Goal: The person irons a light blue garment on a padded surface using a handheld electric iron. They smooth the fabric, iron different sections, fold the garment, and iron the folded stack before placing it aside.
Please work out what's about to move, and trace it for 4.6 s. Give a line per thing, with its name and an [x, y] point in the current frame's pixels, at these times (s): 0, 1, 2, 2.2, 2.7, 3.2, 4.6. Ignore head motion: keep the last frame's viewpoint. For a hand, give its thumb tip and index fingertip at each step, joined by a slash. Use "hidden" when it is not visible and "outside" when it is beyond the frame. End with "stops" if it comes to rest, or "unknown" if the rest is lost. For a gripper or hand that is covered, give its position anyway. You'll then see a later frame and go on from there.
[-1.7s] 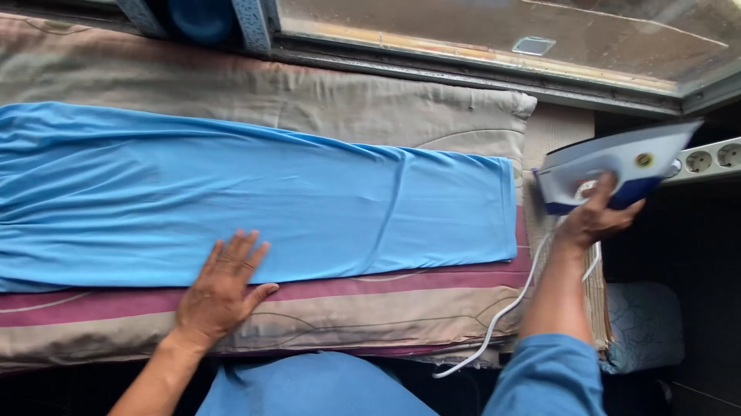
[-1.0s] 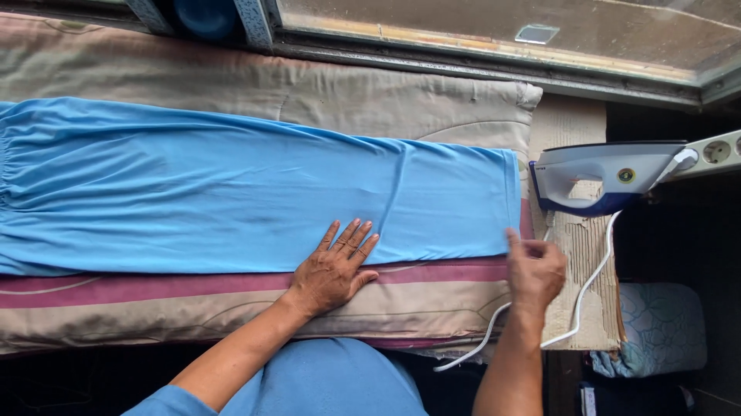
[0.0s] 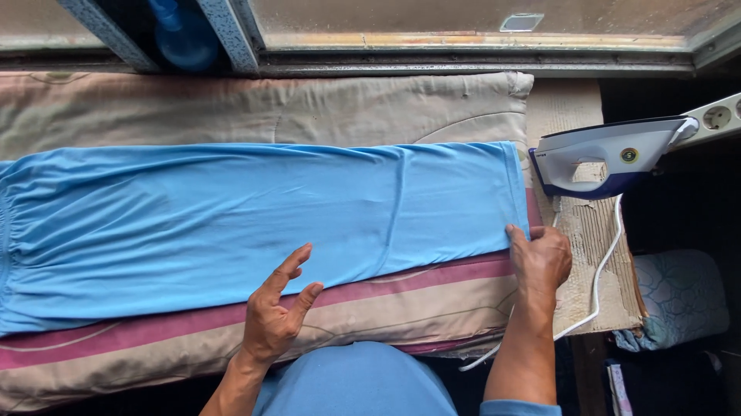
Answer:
light blue trousers: [249, 225] [273, 216] [313, 221] [327, 232] [268, 230] [299, 226] [212, 243]
left hand: [319, 288]/[307, 250] [470, 173]/[495, 160] [506, 139]/[545, 144] [524, 139]/[554, 144] [383, 231]/[380, 211] outside [237, 166]/[229, 157]
right hand: [512, 226]/[530, 234] [496, 232]/[517, 228] [514, 247]/[529, 262] [503, 242]/[522, 244] [494, 161]/[515, 168] [452, 150]/[463, 145] [459, 168]/[476, 174]

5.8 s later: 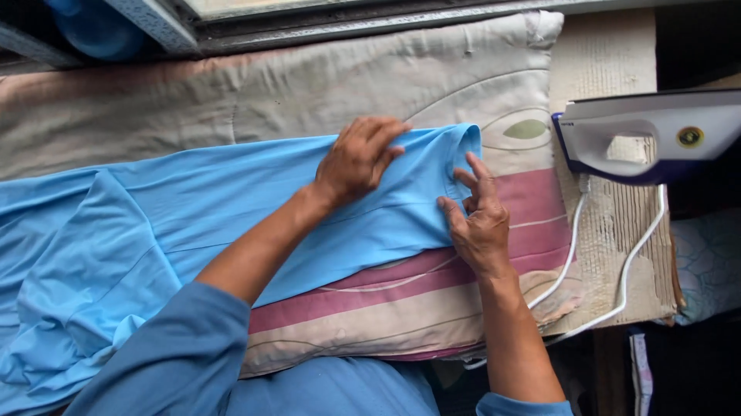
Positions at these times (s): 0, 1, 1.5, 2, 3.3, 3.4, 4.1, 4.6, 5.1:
white and purple electric iron: [648, 138] [648, 138] [648, 138] hidden [476, 199] [432, 194] [415, 188] [444, 265] [268, 219]
light blue trousers: [185, 237] [208, 218] [202, 238] [202, 238] [202, 238] [202, 238] [202, 238] [202, 238] [210, 234]
left hand: [404, 156]/[409, 130] [466, 113]/[474, 116] [315, 152]/[310, 134] [241, 154]/[237, 157] [241, 147]/[235, 151] [243, 147]/[236, 148] [289, 298]/[289, 259] [252, 355]/[242, 325] [193, 223]/[154, 221]
right hand: [444, 200]/[475, 153] [481, 230]/[498, 226] [597, 181]/[641, 193] unknown

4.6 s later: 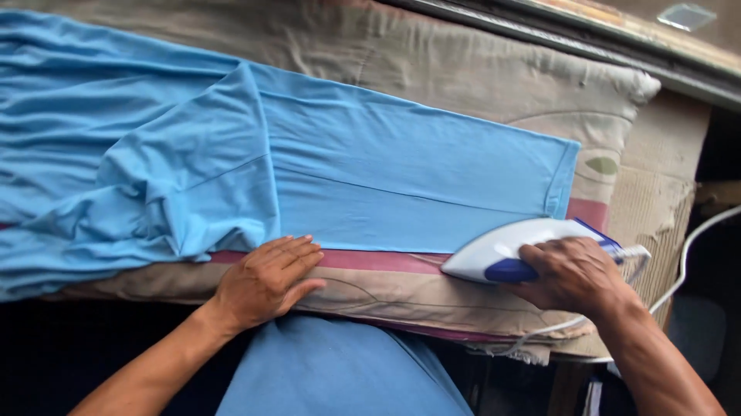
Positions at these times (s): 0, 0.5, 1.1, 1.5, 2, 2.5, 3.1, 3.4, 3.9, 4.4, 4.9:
white and purple electric iron: [527, 252] [395, 160] [405, 183] [511, 180] [475, 182] [373, 164] [372, 115] [320, 112] [283, 118] [522, 141] [454, 199]
light blue trousers: [266, 162] [286, 164] [251, 158] [240, 154] [268, 163] [271, 166] [270, 158] [254, 155] [259, 171] [260, 164] [247, 150]
left hand: [323, 284]/[322, 253] [285, 146]/[255, 129] [104, 154]/[92, 124] [67, 143]/[49, 107] [176, 69]/[161, 58] [216, 57]/[209, 52] [201, 32]/[193, 36] [209, 51]/[194, 36] [190, 35]/[171, 28] [184, 37]/[172, 33] [298, 234]/[296, 213]
right hand: [503, 286]/[536, 266] [370, 158]/[418, 151] [389, 172]/[436, 189] [493, 159]/[541, 187] [453, 163]/[498, 189] [352, 165]/[402, 171] [346, 110]/[400, 116] [311, 119]/[358, 113] [267, 120]/[322, 116] [507, 117]/[558, 135] [444, 186]/[487, 204]

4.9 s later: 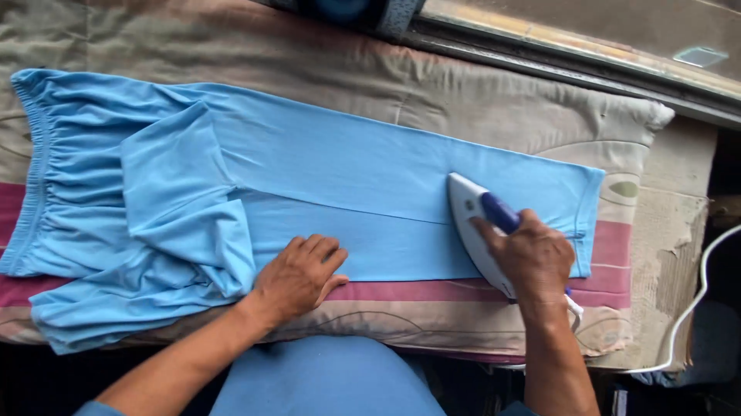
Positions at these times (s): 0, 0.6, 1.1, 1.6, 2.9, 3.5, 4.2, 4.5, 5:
white and purple electric iron: [492, 231] [439, 246] [265, 252] [351, 234] [279, 239] [251, 249] [226, 255] [331, 259] [556, 267]
light blue trousers: [295, 194] [296, 197] [299, 180] [287, 184] [287, 184] [273, 187] [274, 198] stops
left hand: [346, 273]/[342, 252] [225, 270]/[203, 236] [96, 123]/[136, 99] [76, 278]/[32, 286] [52, 282]/[35, 287] [123, 304]/[129, 306] outside [174, 292]/[177, 280] [269, 308]/[268, 275]
right hand: [481, 219]/[522, 234] [428, 245]/[466, 236] [244, 270]/[285, 238] [330, 236]/[380, 234] [263, 254]/[309, 231] [226, 269]/[274, 239] [209, 276]/[249, 247] [311, 277]/[352, 252] [535, 264]/[579, 265]

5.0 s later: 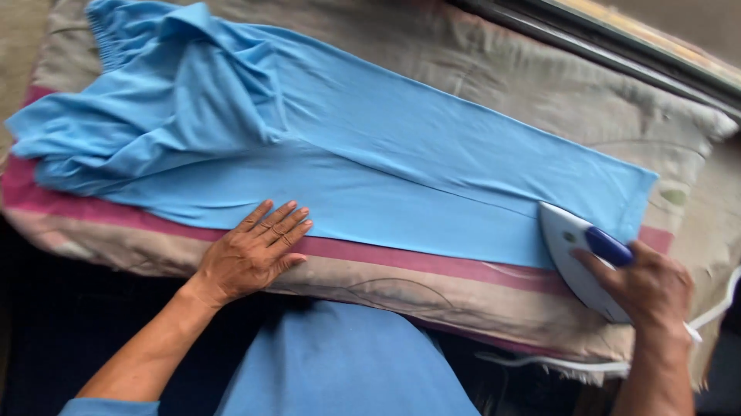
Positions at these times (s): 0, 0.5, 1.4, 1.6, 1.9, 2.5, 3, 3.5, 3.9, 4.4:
white and purple electric iron: [593, 259] [384, 201] [263, 188] [271, 185] [171, 194] [348, 135] [332, 46] [413, 68] [478, 175] [622, 191]
light blue trousers: [330, 156] [330, 156] [333, 135] [329, 132] [337, 150] stops
left hand: [306, 256]/[311, 222] [200, 220]/[188, 211] [139, 209]/[136, 216] [127, 223]/[130, 226] [16, 239]/[17, 236] [318, 248]/[313, 193] [326, 238]/[314, 190] [330, 245]/[324, 183] [348, 231]/[344, 172] [351, 181]/[340, 141]
right hand: [573, 253]/[616, 260] [362, 205]/[416, 206] [240, 203]/[295, 184] [246, 202]/[301, 183] [146, 225]/[193, 192] [323, 132]/[371, 128] [305, 37]/[354, 38] [388, 60]/[433, 55] [459, 154]/[497, 175] [615, 160]/[653, 194]

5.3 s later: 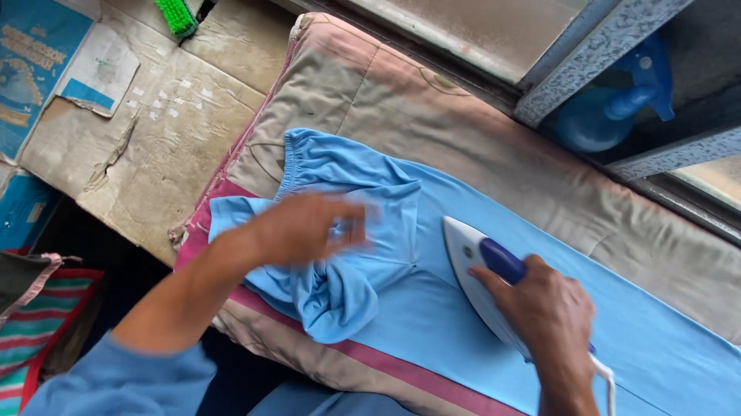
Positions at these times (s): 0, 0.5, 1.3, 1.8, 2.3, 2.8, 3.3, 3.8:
white and purple electric iron: [500, 277] [471, 243] [454, 228] [417, 189] [393, 175] [531, 257] [733, 376] outside
light blue trousers: [446, 295] [427, 289] [432, 286] [435, 284] [436, 290] [452, 285] [455, 271] [455, 271]
left hand: [365, 256]/[374, 229] [324, 152]/[322, 145] [337, 159]/[333, 142] [327, 131]/[323, 123] [300, 140]/[304, 121] [315, 138]/[309, 106] [465, 390]/[489, 330] [492, 396]/[513, 341]
right hand: [476, 269]/[521, 285] [449, 238]/[495, 256] [427, 237]/[474, 241] [390, 196]/[435, 196] [369, 180]/[407, 175] [508, 242]/[557, 254] [716, 345]/outside outside

